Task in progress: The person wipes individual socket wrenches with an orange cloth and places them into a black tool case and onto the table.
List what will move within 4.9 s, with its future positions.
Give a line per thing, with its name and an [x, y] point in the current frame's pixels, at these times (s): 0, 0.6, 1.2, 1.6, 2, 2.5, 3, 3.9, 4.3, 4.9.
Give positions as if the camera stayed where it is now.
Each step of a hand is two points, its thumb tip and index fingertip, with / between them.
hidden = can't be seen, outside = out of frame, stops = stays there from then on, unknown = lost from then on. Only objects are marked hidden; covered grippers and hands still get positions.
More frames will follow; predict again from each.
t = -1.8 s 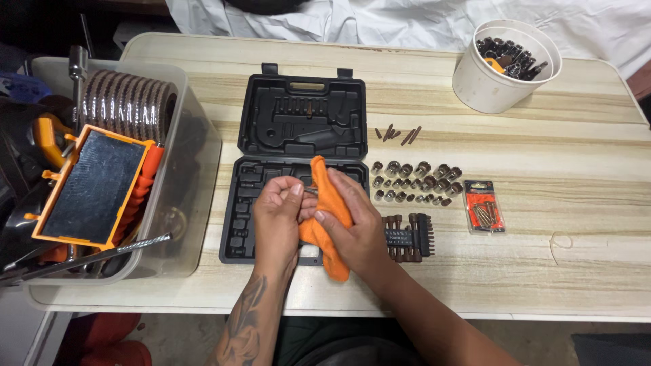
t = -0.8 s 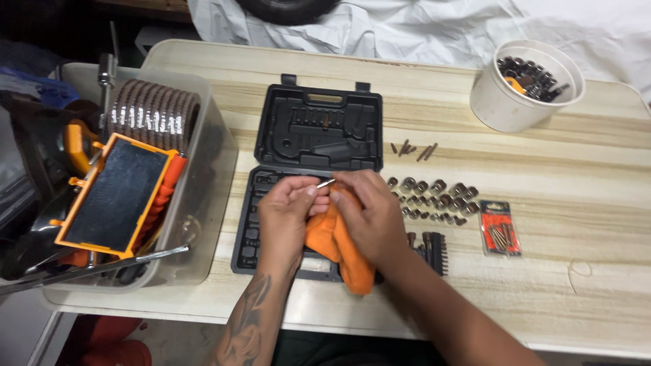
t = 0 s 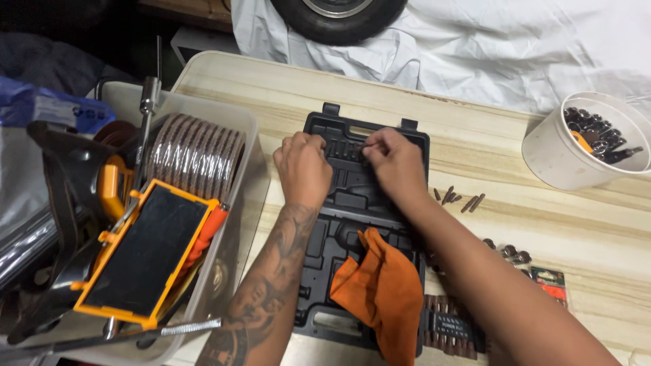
silver screwdriver bit: [363, 150] hidden hidden hidden hidden hidden hidden [347, 162] stops
left hand: [320, 149]/[325, 144] [325, 163]/[334, 146] [337, 162]/[336, 147] [341, 163]/[337, 152] [344, 165]/[333, 154] [343, 165]/[337, 158] [341, 165]/[335, 160] [455, 224]/[453, 221] [462, 223]/[465, 218] [458, 220]/[457, 219]
right hand: [367, 149]/[370, 145] [352, 154]/[357, 150] [354, 166]/[341, 153] [354, 166]/[343, 146] [363, 169]/[343, 149] [357, 168]/[344, 150] [341, 168]/[343, 161] [480, 195]/[492, 198] [477, 197]/[481, 197] [482, 201]/[485, 200]

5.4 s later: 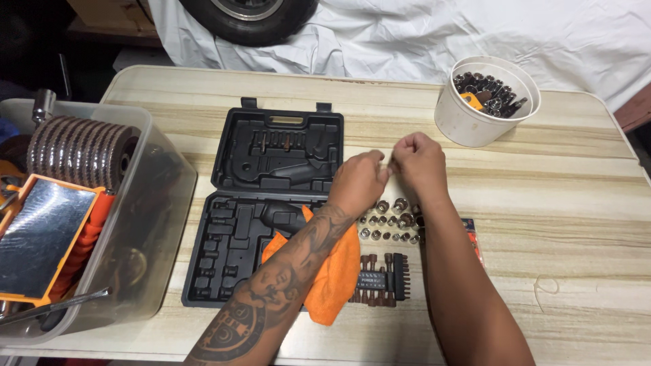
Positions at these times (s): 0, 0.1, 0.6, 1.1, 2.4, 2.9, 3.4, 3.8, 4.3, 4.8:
orange cloth: [332, 274] [332, 274] [332, 274] [324, 223] [325, 214] [316, 227] [312, 244] [312, 243] [316, 236] [316, 234]
long brown screwdriver bit: [390, 163] [384, 159] hidden hidden [288, 187] hidden hidden hidden hidden hidden
left hand: [386, 170]/[381, 161] [386, 163]/[379, 162] [318, 179]/[317, 174] [297, 196]/[307, 190] [278, 193]/[286, 200] [286, 197]/[292, 195] [284, 196]/[286, 199] [283, 195]/[284, 195] [283, 193]/[290, 193] [294, 201]/[294, 180]
right hand: [399, 149]/[398, 152] [390, 150]/[389, 148] [332, 188]/[338, 171] [316, 191]/[314, 176] [334, 180]/[334, 171] [306, 192]/[308, 186] [290, 221]/[290, 201] [288, 217]/[297, 203] [303, 196]/[307, 191] [307, 195]/[306, 185]

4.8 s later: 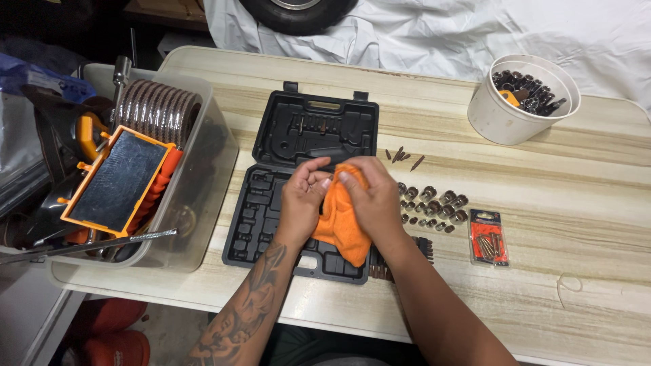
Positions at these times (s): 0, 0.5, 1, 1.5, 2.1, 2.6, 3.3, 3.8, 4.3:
orange cloth: [341, 218] [343, 217] [343, 220] [338, 219] [335, 221] [338, 221] [340, 221] [331, 224] [329, 224]
left hand: [328, 180]/[329, 162] [331, 180]/[336, 176] [329, 178]/[336, 185] [325, 177]/[333, 181] [326, 179]/[329, 170] [331, 183]/[334, 175] [330, 183]/[333, 180] [312, 171]/[319, 175] [308, 169]/[321, 166]
right hand: [343, 174]/[343, 165] [346, 178]/[349, 169] [342, 173]/[345, 171] [334, 181]/[337, 168] [338, 180]/[339, 162] [343, 174]/[340, 165] [341, 176]/[341, 165] [324, 191]/[317, 176] [322, 191]/[318, 171]

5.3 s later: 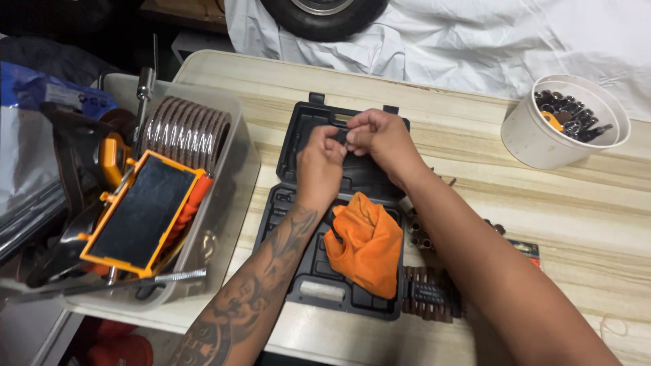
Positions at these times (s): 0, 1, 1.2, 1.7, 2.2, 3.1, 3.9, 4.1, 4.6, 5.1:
left hand: [341, 147]/[335, 131] [335, 154]/[335, 139] [337, 154]/[336, 137] [341, 151]/[334, 143] [329, 155]/[330, 145] [314, 147]/[315, 135] [319, 156]/[318, 146] [319, 160]/[315, 143] [320, 141]/[316, 138] [320, 147]/[317, 137]
right hand: [353, 135]/[350, 127] [354, 138]/[341, 129] [355, 148]/[341, 135] [358, 139]/[346, 132] [349, 155]/[355, 137] [327, 138]/[328, 129] [339, 143]/[322, 132] [333, 135]/[326, 121] [344, 143]/[333, 116] [347, 139]/[339, 113]

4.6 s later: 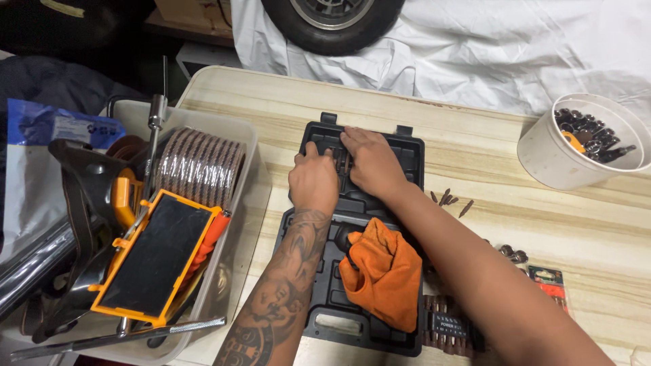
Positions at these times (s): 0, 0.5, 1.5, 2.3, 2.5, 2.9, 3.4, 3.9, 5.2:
orange cloth: [382, 272] [382, 272] [382, 272] [387, 276] [382, 273] [366, 254] [390, 261] [383, 268] [375, 269]
long brown screwdriver bit: [466, 208] [466, 208] [463, 210] [361, 238] [359, 237] [367, 242] [377, 249] hidden hidden
left hand: [331, 161]/[327, 157] [332, 166]/[328, 156] [450, 230]/[449, 225] [360, 253]/[362, 241] [358, 254]/[361, 243] [368, 264]/[369, 257] [370, 260]/[372, 254] [372, 269]/[372, 262] [360, 254]/[367, 254]
right hand: [357, 162]/[344, 134] [360, 159]/[351, 132] [469, 204]/[482, 204] [394, 257]/[401, 249] [389, 259]/[392, 250] [375, 265]/[377, 250] [412, 241]/[401, 226] [385, 264]/[385, 259] [372, 269]/[381, 252]

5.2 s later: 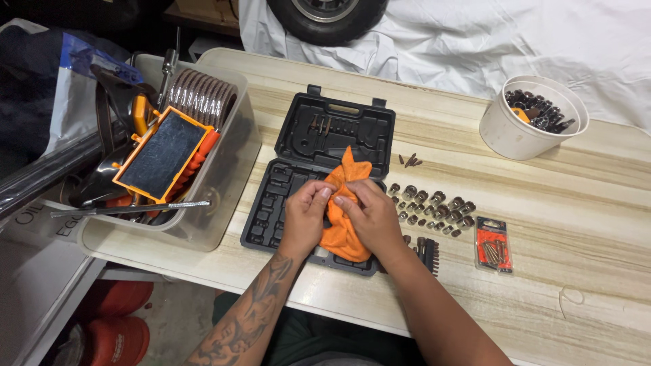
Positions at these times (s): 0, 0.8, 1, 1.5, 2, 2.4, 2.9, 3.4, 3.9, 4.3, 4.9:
long brown screwdriver bit: hidden [339, 190] [341, 195] [339, 192] [336, 190] [334, 187] [337, 186] [341, 184] [346, 193] [341, 191] [340, 145]
left hand: [328, 188]/[335, 190] [328, 187]/[332, 188] [333, 191]/[335, 192] [329, 189]/[332, 188] [332, 190]/[334, 192] [321, 185]/[326, 183] [336, 191]/[335, 196] [333, 192]/[335, 189] [338, 197]/[337, 194] [333, 192]/[336, 194] [331, 152]/[331, 153]
right hand: [338, 200]/[346, 188] [346, 198]/[347, 185] [344, 202]/[347, 193] [339, 202]/[334, 183] [343, 200]/[341, 191] [354, 187]/[357, 171] [344, 199]/[345, 191] [359, 186]/[353, 177] [354, 189]/[351, 184] [349, 191]/[348, 187] [360, 151]/[360, 141]

